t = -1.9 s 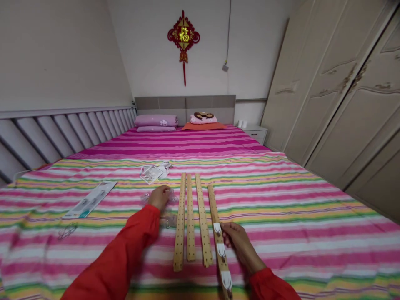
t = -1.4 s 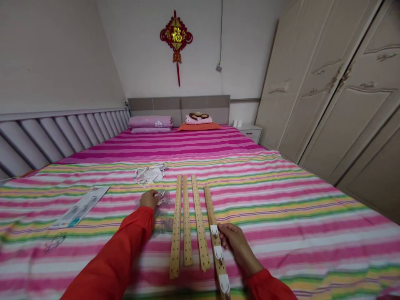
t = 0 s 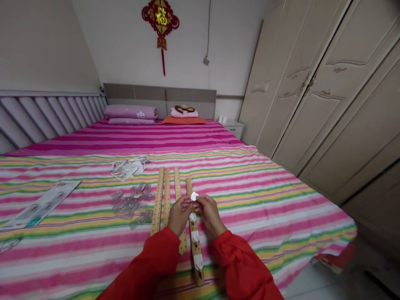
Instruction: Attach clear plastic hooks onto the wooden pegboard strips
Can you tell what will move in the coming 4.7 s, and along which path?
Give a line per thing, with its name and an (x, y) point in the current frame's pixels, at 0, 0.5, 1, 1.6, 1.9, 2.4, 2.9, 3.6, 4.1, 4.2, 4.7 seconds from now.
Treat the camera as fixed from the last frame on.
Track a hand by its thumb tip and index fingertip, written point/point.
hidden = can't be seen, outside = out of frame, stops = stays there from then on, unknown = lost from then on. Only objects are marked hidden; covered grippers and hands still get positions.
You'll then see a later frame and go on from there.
white-backed plastic hook: (194, 197) (191, 204) stops
left hand: (193, 203)/(191, 197) (182, 210)/(191, 203) (183, 215)/(193, 204) (186, 215)/(192, 205) (186, 216)/(192, 204) (186, 217)/(191, 204) (187, 215)/(190, 204) (187, 214)/(190, 202) (186, 216)/(193, 203) (186, 216)/(193, 203) (180, 210)/(185, 197)
right hand: (196, 196)/(197, 199) (193, 202)/(194, 204) (193, 201)/(196, 202) (192, 201)/(196, 204) (192, 201)/(195, 204) (194, 203)/(194, 199) (193, 206)/(193, 200) (191, 204)/(191, 200) (191, 205)/(189, 200) (190, 205)/(189, 201) (195, 200)/(195, 195)

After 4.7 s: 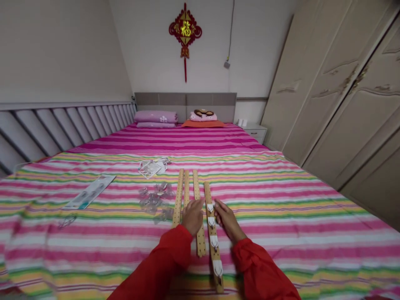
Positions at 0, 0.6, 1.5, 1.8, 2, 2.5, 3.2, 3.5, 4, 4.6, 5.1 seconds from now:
white-backed plastic hook: hidden hidden hidden hidden hidden (154, 189) (193, 195) (206, 197) (210, 195) (209, 195) (208, 197)
left hand: (199, 211)/(204, 199) (160, 196)/(161, 194) (152, 193)/(152, 191) (147, 190)/(146, 186) (155, 192)/(157, 188) (157, 187)/(155, 188) (192, 199)/(192, 195) (204, 200)/(205, 194) (211, 195)/(210, 194) (209, 199)/(209, 195) (204, 198)/(209, 200)
right hand: (214, 204)/(214, 199) (215, 204)/(214, 208) (215, 204)/(213, 208) (215, 204)/(214, 207) (215, 204)/(214, 208) (215, 204)/(214, 207) (214, 199)/(211, 200) (212, 198)/(211, 190) (212, 192)/(213, 190) (209, 192)/(211, 193) (209, 194)/(209, 194)

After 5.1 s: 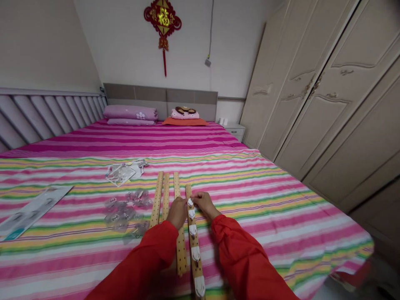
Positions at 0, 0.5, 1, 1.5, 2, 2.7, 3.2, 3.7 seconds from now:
white-backed plastic hook: hidden hidden hidden hidden hidden (142, 190) (186, 193) (190, 191)
left hand: (185, 204)/(191, 205) (185, 214)/(191, 203) (183, 215)/(192, 203) (167, 198)/(170, 195) (141, 193)/(139, 198) (140, 189)/(140, 193) (186, 192)/(185, 194) (186, 191)/(187, 190)
right hand: (191, 199)/(191, 198) (192, 199)/(191, 198) (191, 201)/(191, 200) (193, 196)/(190, 200) (194, 196)/(192, 201) (195, 196)/(195, 201) (190, 191)/(190, 192) (191, 189)/(193, 190)

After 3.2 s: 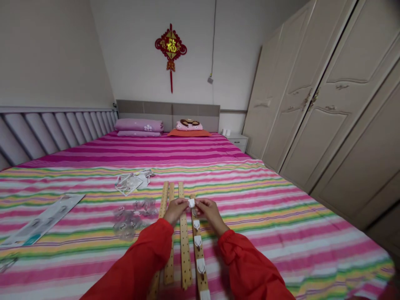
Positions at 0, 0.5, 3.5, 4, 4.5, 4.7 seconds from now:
white-backed plastic hook: (191, 203) (195, 200) (194, 204) (194, 203) (240, 200) (240, 200)
left hand: (191, 202)/(190, 203) (191, 201)/(192, 200) (189, 210)/(197, 203) (189, 208)/(194, 200) (172, 227)/(176, 219) (144, 244)/(148, 237)
right hand: (195, 201)/(195, 202) (196, 199)/(198, 200) (194, 201)/(198, 207) (195, 199)/(198, 208) (203, 216)/(205, 224) (211, 240)/(212, 246)

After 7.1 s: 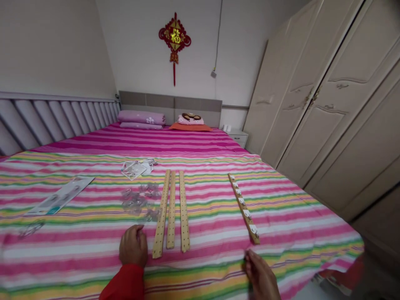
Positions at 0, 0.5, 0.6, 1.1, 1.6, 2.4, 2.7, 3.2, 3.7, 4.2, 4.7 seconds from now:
clear plastic hook: hidden hidden hidden hidden hidden (152, 217) (153, 214) (142, 209) (188, 239) (195, 248) (194, 247)
left hand: (140, 232)/(142, 227) (140, 231)/(142, 228) (140, 232)/(142, 227) (139, 233)/(143, 228) (140, 231)/(142, 227) (150, 222)/(156, 216) (151, 215)/(154, 213) (143, 204)/(142, 202) (183, 231)/(183, 230) (193, 234)/(191, 230) (190, 233)/(192, 230)
right hand: (247, 252)/(248, 253) (183, 232)/(187, 226) (182, 232)/(185, 227) (188, 240)/(188, 227) (190, 240)/(194, 229) (192, 252)/(189, 243) (190, 252)/(188, 244) (190, 250)/(188, 243) (196, 237)/(194, 233) (197, 244)/(199, 244) (197, 242)/(199, 245)

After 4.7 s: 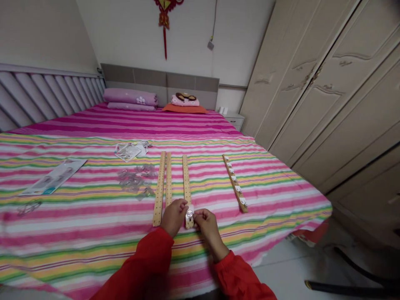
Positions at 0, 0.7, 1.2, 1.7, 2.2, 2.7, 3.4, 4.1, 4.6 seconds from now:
clear plastic hook: hidden hidden hidden hidden hidden (150, 191) (144, 182) (181, 192) (191, 195)
left hand: (186, 206)/(188, 204) (185, 207)/(188, 204) (182, 219)/(192, 207) (182, 222)/(191, 207) (169, 209)/(176, 198) (149, 193)/(154, 194) (142, 183)/(140, 181) (180, 200)/(180, 195) (185, 200)/(183, 196)
right hand: (192, 213)/(194, 215) (193, 213)/(194, 216) (190, 213)/(192, 220) (190, 218)/(191, 221) (194, 216)/(193, 221) (191, 208)/(192, 212) (183, 205)/(184, 210) (186, 199)/(189, 198) (197, 191)/(197, 195)

